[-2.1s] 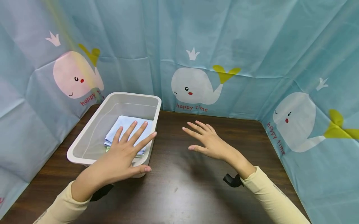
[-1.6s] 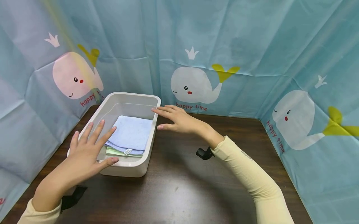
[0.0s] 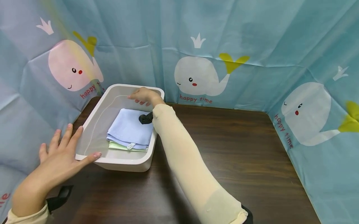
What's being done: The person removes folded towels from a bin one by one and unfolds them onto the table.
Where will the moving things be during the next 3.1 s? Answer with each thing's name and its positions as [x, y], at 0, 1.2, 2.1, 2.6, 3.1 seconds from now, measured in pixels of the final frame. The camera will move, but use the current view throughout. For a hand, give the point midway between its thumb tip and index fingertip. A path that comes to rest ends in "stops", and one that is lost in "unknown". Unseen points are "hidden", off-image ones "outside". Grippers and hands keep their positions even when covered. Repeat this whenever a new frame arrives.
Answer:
light blue towel: [130, 129] [130, 129] [123, 131] [122, 130] [125, 127]
right hand: [124, 98] [121, 109] [117, 108] [114, 107] [113, 102]

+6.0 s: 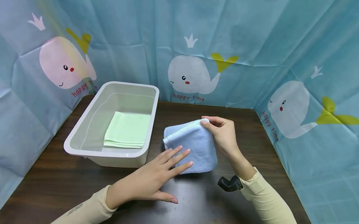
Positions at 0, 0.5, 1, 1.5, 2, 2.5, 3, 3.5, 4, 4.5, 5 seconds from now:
light blue towel: [194, 145] [199, 147] [199, 149] [196, 153] [196, 154] [196, 154] [196, 154] [196, 154] [196, 154] [200, 153] [211, 154]
left hand: [181, 184] [184, 184] [181, 179] [178, 178] unknown
right hand: [198, 119] [208, 125] [209, 132] [204, 135] [203, 131] [185, 134] [178, 137] [180, 137] [193, 138] [219, 137] [232, 135]

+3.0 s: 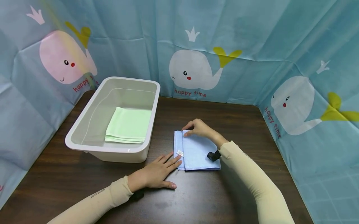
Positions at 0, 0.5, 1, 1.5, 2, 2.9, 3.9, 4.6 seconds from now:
light blue towel: [197, 151] [197, 151] [197, 151] [201, 149] [212, 150] stops
right hand: [179, 134] [181, 134] [194, 134] [221, 134] [233, 132] [236, 134] [238, 147] [240, 163]

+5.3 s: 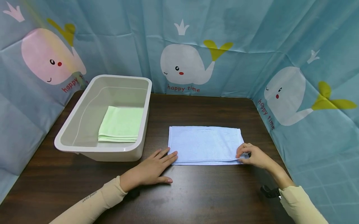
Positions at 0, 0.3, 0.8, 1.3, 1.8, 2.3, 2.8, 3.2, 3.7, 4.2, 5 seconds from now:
light blue towel: [208, 146] [208, 145] [208, 146] [208, 146] [208, 144] [208, 140] [207, 137] [205, 133] [203, 131] stops
right hand: [235, 161] [235, 157] [238, 149] [235, 133] [227, 118] [221, 109] [219, 105] [221, 98] [223, 98] [226, 103] [225, 105]

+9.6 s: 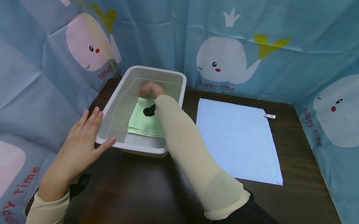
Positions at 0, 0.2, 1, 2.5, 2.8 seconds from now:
right hand: [135, 94] [135, 94] [137, 99] [131, 104] unknown

